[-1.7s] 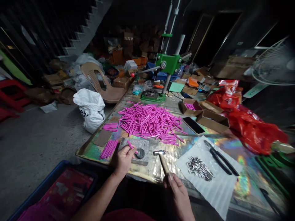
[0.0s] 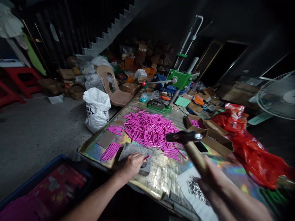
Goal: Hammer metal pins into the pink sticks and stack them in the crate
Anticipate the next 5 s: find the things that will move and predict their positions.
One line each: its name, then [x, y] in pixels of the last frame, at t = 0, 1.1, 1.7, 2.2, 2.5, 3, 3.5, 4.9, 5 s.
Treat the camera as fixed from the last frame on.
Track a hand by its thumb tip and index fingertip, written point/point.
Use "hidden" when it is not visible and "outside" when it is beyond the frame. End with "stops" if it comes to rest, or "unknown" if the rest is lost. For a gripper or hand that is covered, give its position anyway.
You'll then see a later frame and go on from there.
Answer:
wooden-handled hammer: [194, 153] hidden hidden hidden [165, 173] stops
pink stick: hidden hidden hidden [133, 140] [151, 177] [156, 190] [154, 185] [153, 177] [153, 177]
left hand: [144, 157]/[144, 165] [105, 149]/[105, 154] [134, 138]/[133, 135] [130, 144]/[129, 148] [142, 181]/[141, 187] [160, 199]/[160, 190] [161, 191]/[157, 189] [159, 179]/[156, 180] [158, 179]/[156, 181]

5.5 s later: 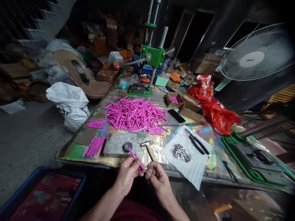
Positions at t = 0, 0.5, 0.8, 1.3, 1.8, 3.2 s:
pink stick: [136, 160] [137, 159] [137, 160] [137, 160] [131, 156] [126, 144]
left hand: [142, 160]/[140, 162] [142, 160]/[141, 163] [142, 160]/[140, 163] [141, 160]/[141, 163] [134, 155]/[135, 158] [126, 145]/[130, 149]
right hand: [147, 171]/[149, 171] [147, 172]/[149, 170] [147, 172]/[149, 170] [147, 169]/[149, 162] [147, 168]/[146, 163] [155, 162]/[155, 161]

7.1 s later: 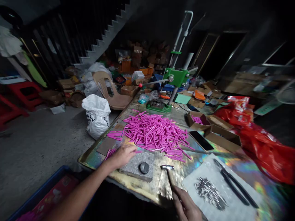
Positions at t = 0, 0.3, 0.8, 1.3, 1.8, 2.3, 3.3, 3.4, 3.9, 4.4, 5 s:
pink stick: [137, 152] [153, 194] [156, 194] [155, 191] [154, 190] [162, 196] [153, 185] [153, 185] [154, 187] [146, 177] [136, 159]
metal pin: hidden hidden hidden hidden hidden [189, 199] [165, 203] [165, 203] hidden hidden hidden
left hand: [135, 153]/[137, 156] [154, 195]/[155, 202] [165, 204]/[165, 204] [162, 199]/[158, 200] [161, 196]/[158, 195] [169, 205]/[167, 205] [160, 188]/[157, 188] [160, 188]/[157, 189] [160, 189]/[159, 192] [150, 178]/[149, 180] [141, 162]/[140, 163]
right hand: [174, 196]/[170, 188] [159, 195]/[154, 197] [168, 203]/[165, 217] [208, 197]/[203, 197] [210, 197]/[211, 201] [191, 197]/[192, 204] [167, 200]/[168, 212] [167, 200]/[168, 212] [166, 199]/[166, 210] [162, 192]/[162, 202] [170, 200]/[171, 211]

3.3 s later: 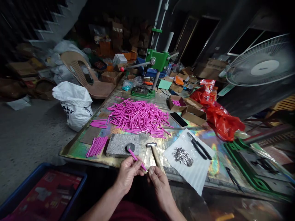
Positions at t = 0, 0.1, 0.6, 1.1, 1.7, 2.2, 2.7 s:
wooden-handled hammer: [156, 155] [156, 155] [156, 155] [156, 155] [155, 155] [155, 155] [159, 147]
pink stick: [137, 160] [138, 160] [139, 161] [131, 155] [121, 142] [128, 143] [130, 143]
left hand: [143, 161]/[141, 162] [143, 161]/[141, 163] [143, 162]/[143, 165] [135, 155]/[134, 157] [126, 144]/[125, 145] [129, 145]/[131, 149] [129, 145]/[130, 151]
right hand: [149, 169]/[151, 178] [149, 169]/[151, 178] [149, 168]/[149, 176] [146, 164]/[146, 172] [152, 168]/[153, 177] [156, 164]/[158, 161] [159, 160]/[159, 155]

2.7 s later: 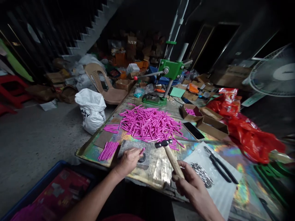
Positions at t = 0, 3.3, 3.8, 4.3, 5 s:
wooden-handled hammer: [172, 159] hidden hidden [167, 168] [167, 168]
pink stick: hidden hidden [128, 142] [154, 180] [151, 176]
left hand: [141, 153]/[141, 159] [127, 135]/[126, 135] [121, 142]/[123, 146] [150, 182]/[151, 175] [159, 180]/[157, 181]

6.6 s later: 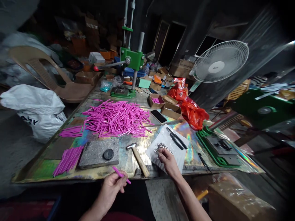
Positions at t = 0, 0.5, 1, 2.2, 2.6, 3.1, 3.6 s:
wooden-handled hammer: [138, 158] [138, 158] [138, 158] [138, 158] [136, 157] [137, 157] [140, 149]
pink stick: [121, 175] [128, 173] [118, 171] [114, 170] [94, 156] [97, 155] [105, 152]
metal pin: hidden [136, 171] [128, 181] hidden hidden hidden hidden
left hand: [127, 176]/[127, 179] [133, 175]/[135, 178] [124, 171]/[125, 175] [119, 170]/[120, 173] [102, 156]/[102, 158] [101, 155]/[103, 157] [105, 155]/[107, 160]
right hand: [158, 153]/[160, 155] [139, 167]/[140, 173] [130, 174]/[133, 183] [125, 175]/[127, 183] [138, 162]/[139, 167] [140, 162]/[141, 164] [137, 160]/[138, 159]

